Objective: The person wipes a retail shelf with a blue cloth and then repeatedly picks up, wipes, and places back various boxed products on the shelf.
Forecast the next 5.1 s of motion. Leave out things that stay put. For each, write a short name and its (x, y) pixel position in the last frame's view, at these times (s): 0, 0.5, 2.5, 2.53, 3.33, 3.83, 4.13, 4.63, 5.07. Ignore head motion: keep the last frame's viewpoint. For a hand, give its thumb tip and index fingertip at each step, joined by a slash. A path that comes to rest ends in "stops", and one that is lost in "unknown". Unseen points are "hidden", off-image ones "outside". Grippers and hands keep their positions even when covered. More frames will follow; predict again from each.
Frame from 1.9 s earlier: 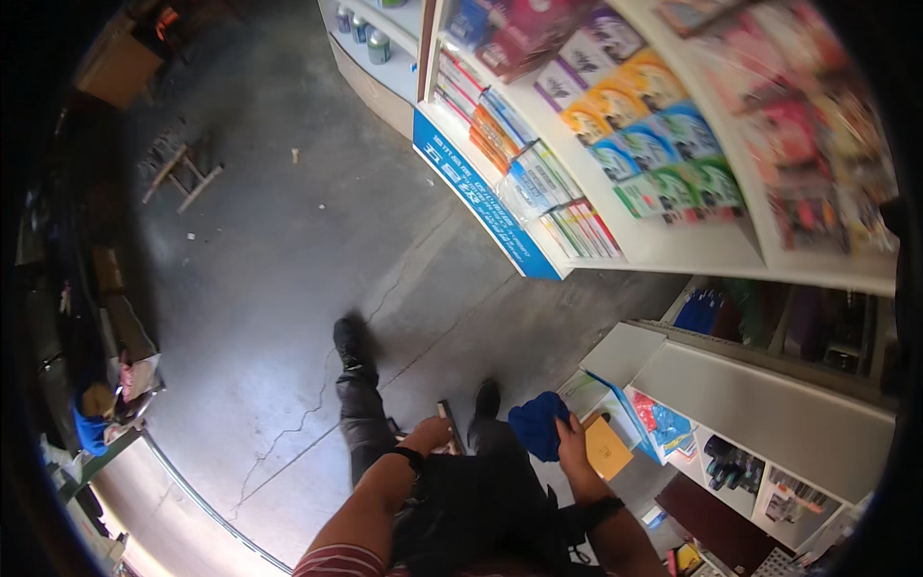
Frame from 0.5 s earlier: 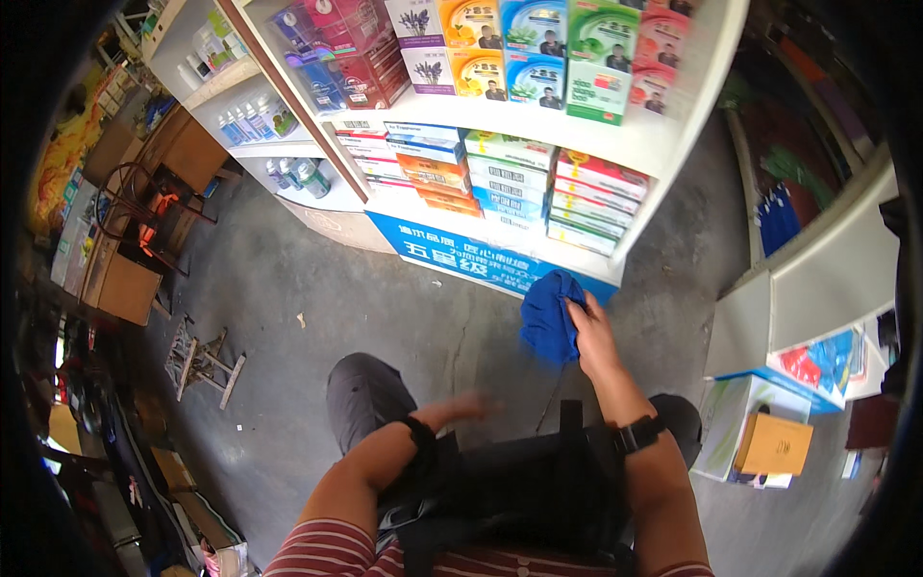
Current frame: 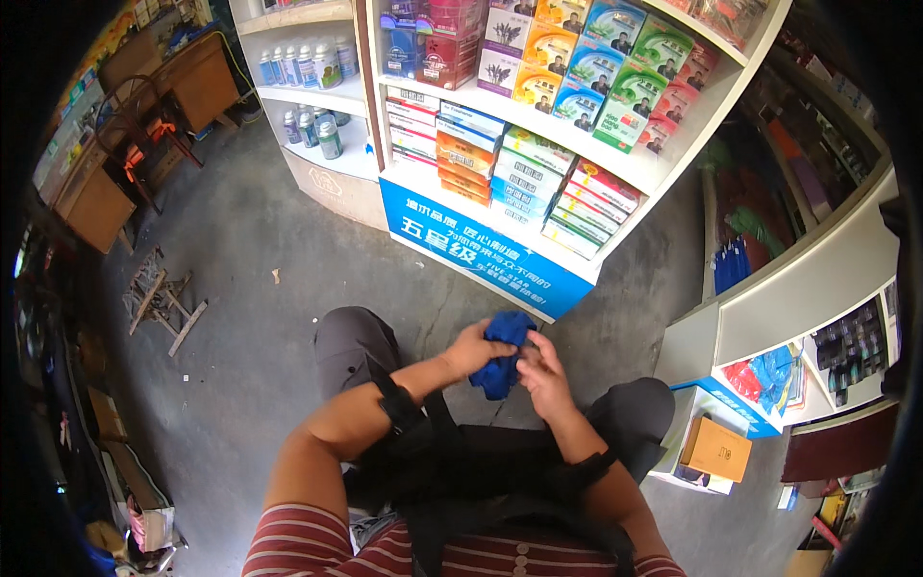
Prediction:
blue cloth: (502, 353) (488, 267) (489, 262) (488, 262) (492, 281) (429, 261) (381, 226) (393, 228) (375, 241)
small wooden stool: hidden hidden hidden hidden (418, 388) (355, 379) (350, 366) (341, 343) (333, 322)
left hand: (515, 349)/(512, 331) (495, 274)/(484, 258) (489, 283)/(476, 262) (488, 281)/(476, 261) (486, 296)/(482, 273) (416, 269)/(429, 255) (377, 233)/(390, 219) (346, 203)/(353, 195) (333, 167)/(342, 158)
right hand: (522, 361)/(526, 334) (560, 226)/(554, 225) (533, 260)/(517, 262) (518, 285)/(505, 289) (413, 407)/(410, 417) (334, 377)/(339, 387) (370, 289)/(378, 299) (382, 226)/(399, 222) (359, 245)/(379, 241)

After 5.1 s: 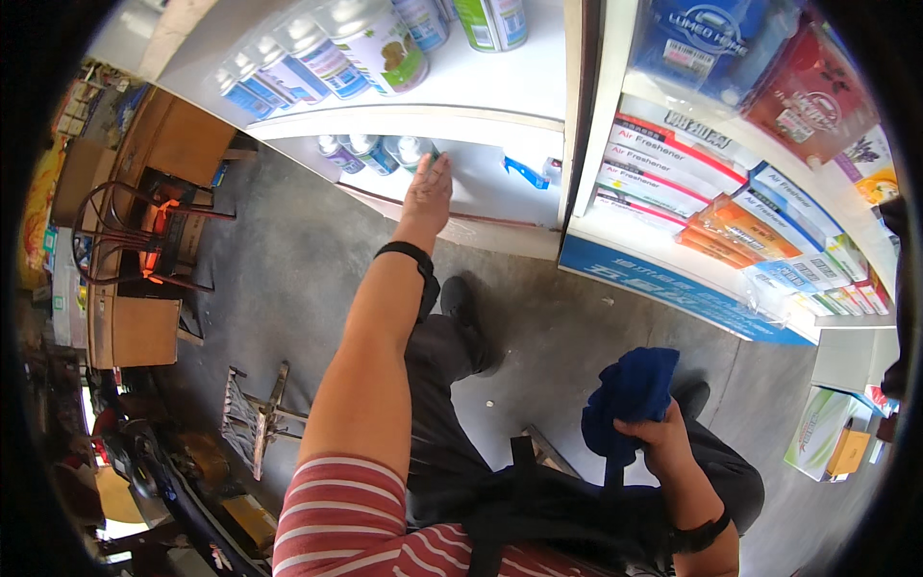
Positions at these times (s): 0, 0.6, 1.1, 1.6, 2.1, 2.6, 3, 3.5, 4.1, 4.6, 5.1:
blue cloth: (629, 400) (626, 400) (626, 408) (622, 414) (618, 412) (606, 407) (613, 400) (606, 407) (594, 405) (597, 408) (730, 326)
white and blue packet: (531, 167) (531, 167) (531, 167) (546, 167) (534, 185) (417, 199) (501, 27) (500, 56) (494, 80) (518, 68) (491, 61)
left hand: (441, 197)/(447, 175) (492, 110)/(485, 88) (464, 107)/(458, 89) (535, 143)/(525, 134) (532, 154)/(516, 158) (437, 214)/(385, 165) (504, 93)/(458, 14) (514, 71)/(474, 23) (516, 55)/(490, 17) (525, 81)/(507, 19) (716, 206)/(716, 143)
right hand: (616, 426)/(625, 383) (606, 428)/(620, 390) (605, 437)/(623, 398) (602, 442)/(620, 403) (599, 442)/(613, 401) (588, 434)/(602, 386) (596, 427)/(611, 373) (589, 437)/(606, 379) (580, 437)/(601, 387) (582, 441)/(605, 387) (712, 363)/(761, 295)

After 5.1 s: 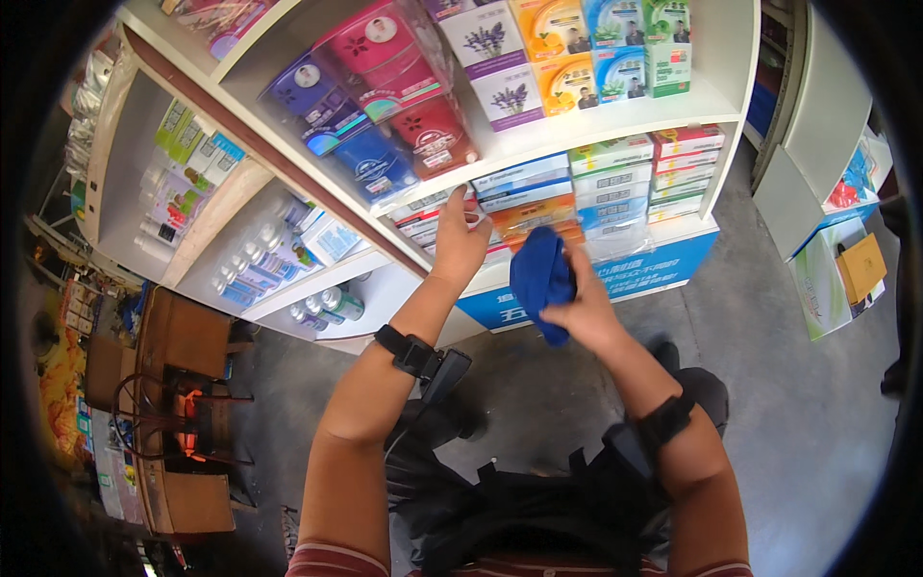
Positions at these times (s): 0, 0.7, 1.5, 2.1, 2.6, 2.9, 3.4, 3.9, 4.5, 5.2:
blue cloth: (541, 281) (550, 209) (539, 208) (553, 267) (568, 343) (584, 375) (545, 413) (529, 402) (525, 383) (504, 426)
blue air freshener box: (521, 175) (507, 182) (514, 180) (526, 198) (532, 244) (502, 292) (467, 319) (456, 329) (455, 326) (374, 365)
left hand: (488, 223)/(466, 190) (502, 218)/(475, 182) (500, 207)/(476, 175) (480, 237)/(476, 222) (501, 272)/(508, 274) (488, 328)/(496, 317) (467, 351)/(472, 329) (477, 364)/(469, 333) (451, 334)/(472, 337) (397, 385)/(403, 378)
right hand: (543, 312)/(558, 246) (553, 226)/(571, 165) (543, 224)/(573, 155) (556, 288)/(581, 202) (574, 361)/(593, 270) (596, 347)/(574, 321) (532, 384)/(552, 301) (527, 356)/(537, 322) (531, 331)/(540, 306) (493, 401)/(485, 387)

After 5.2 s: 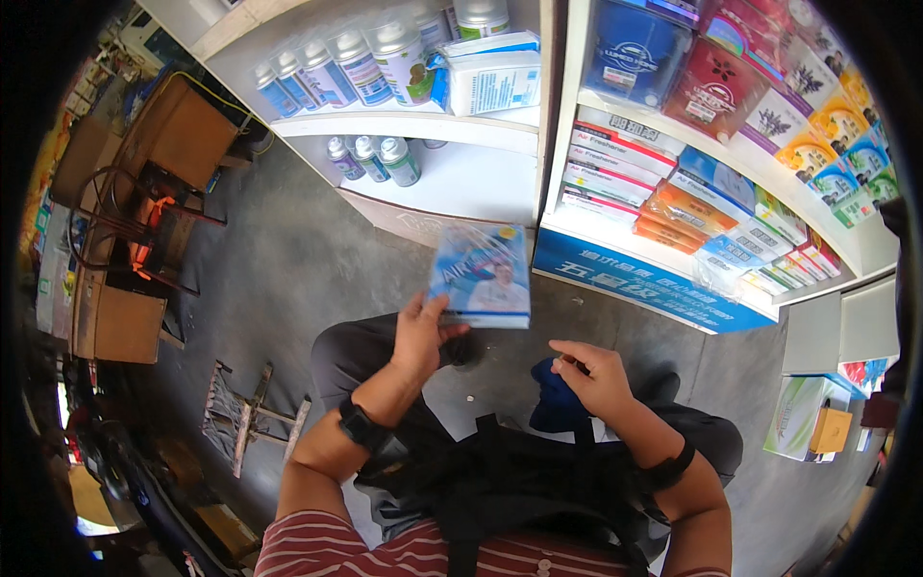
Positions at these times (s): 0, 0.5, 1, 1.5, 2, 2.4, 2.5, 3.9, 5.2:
blue cloth: (557, 398) (588, 374) (621, 386) (605, 427) (653, 357) (646, 337) (631, 374) (572, 425) (625, 398)
blue air freshener box: (482, 276) (503, 188) stops
blue air freshener box: (715, 182) (715, 182) (715, 182) (722, 188) (714, 211) (704, 237) (678, 268) (482, 177) (495, 171)
left hand: (446, 292)/(451, 286) (464, 194)/(464, 189) (498, 220)/(494, 212) (696, 198)/(717, 158) (671, 250)/(704, 212) (652, 280)/(657, 226) (614, 264)/(599, 242) (470, 181)/(463, 175) (664, 246)/(695, 220)
right hand: (558, 366)/(553, 346) (550, 401)/(547, 389) (566, 405)/(568, 399) (593, 376)/(593, 373) (724, 294)/(712, 279) (696, 290)/(688, 269) (679, 328)/(671, 305) (570, 398)/(564, 386) (700, 323)/(669, 308)

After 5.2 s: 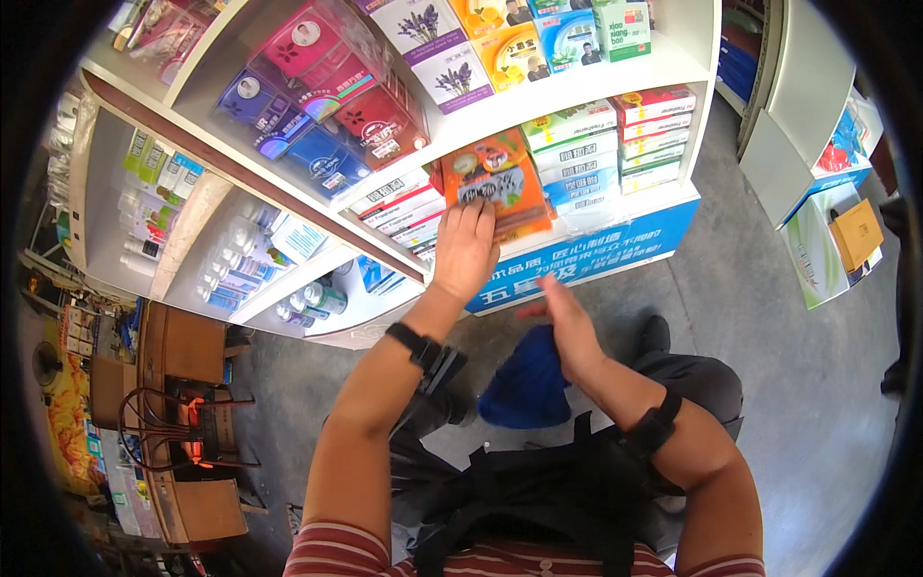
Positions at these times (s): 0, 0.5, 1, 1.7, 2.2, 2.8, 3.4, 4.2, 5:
blue cloth: (525, 384) (524, 359) (520, 398) (510, 407) (504, 414) (516, 366) (539, 409) stops
orange box: (495, 186) (488, 258) (480, 331) (385, 325) (360, 292) (372, 274) stops
green and white box: (388, 190) (388, 190) (388, 190) (388, 190) (388, 190) (388, 190) (395, 186) (400, 185) (418, 177)
left hand: (492, 241)/(492, 203) (463, 321)/(446, 279) (460, 351)/(475, 338) (361, 350)/(361, 328) (333, 297)/(337, 291) (399, 288)/(391, 274) (446, 218)/(396, 184) (390, 206)/(365, 202) (378, 189)/(388, 192)
right hand: (547, 280)/(529, 285) (522, 293)/(519, 280) (508, 334)/(510, 331) (485, 372)/(484, 370) (478, 392)/(479, 384) (478, 393)/(479, 383) (485, 390)/(486, 382) (481, 391)/(480, 380) (479, 386)/(481, 381)

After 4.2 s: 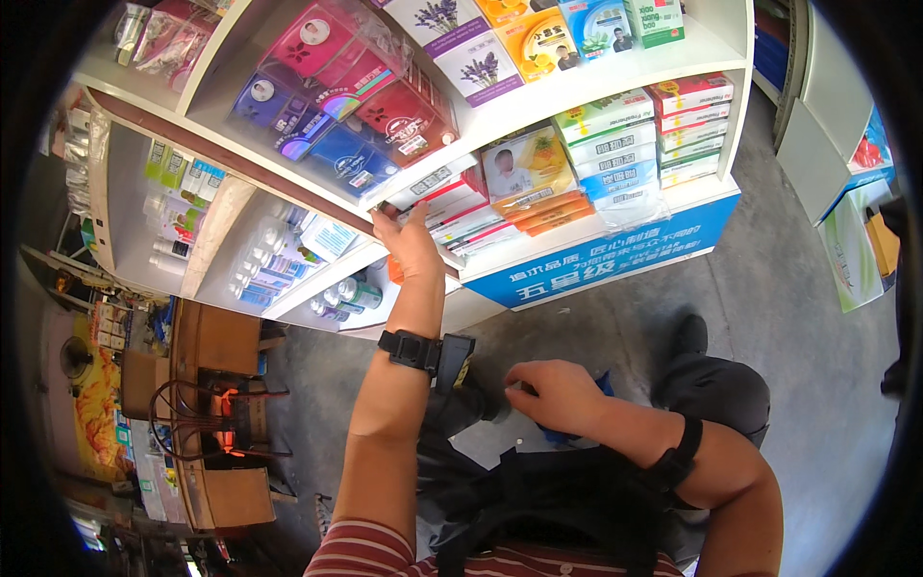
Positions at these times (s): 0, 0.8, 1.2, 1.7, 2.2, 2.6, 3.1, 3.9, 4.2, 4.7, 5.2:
blue cloth: (571, 421) (571, 421) (573, 411) (550, 341) (548, 394) (541, 395) (517, 416) (541, 438) (547, 431) (550, 398) (546, 404)
green and white box: (431, 180) (450, 172) (479, 161) (508, 235) (514, 302) (502, 311) (449, 346) (410, 270) (388, 270) stops
left hand: (422, 202)/(396, 198) (408, 186)/(420, 188) (446, 166)/(442, 165) (466, 302)/(461, 267) (508, 357)/(489, 320) (504, 368)/(482, 335) (436, 380)/(433, 359) (399, 278)/(387, 278) (438, 270)/(425, 249) (463, 205)/(444, 166) (455, 199)/(446, 177)
right hand: (513, 394)/(513, 382) (511, 389)/(514, 384) (511, 383)/(512, 375) (561, 263)/(557, 244) (544, 334)/(555, 302) (534, 344)/(545, 318) (496, 380)/(501, 354) (504, 412)/(508, 410) (498, 411)/(502, 409) (513, 355)/(515, 357) (510, 356)/(510, 356)

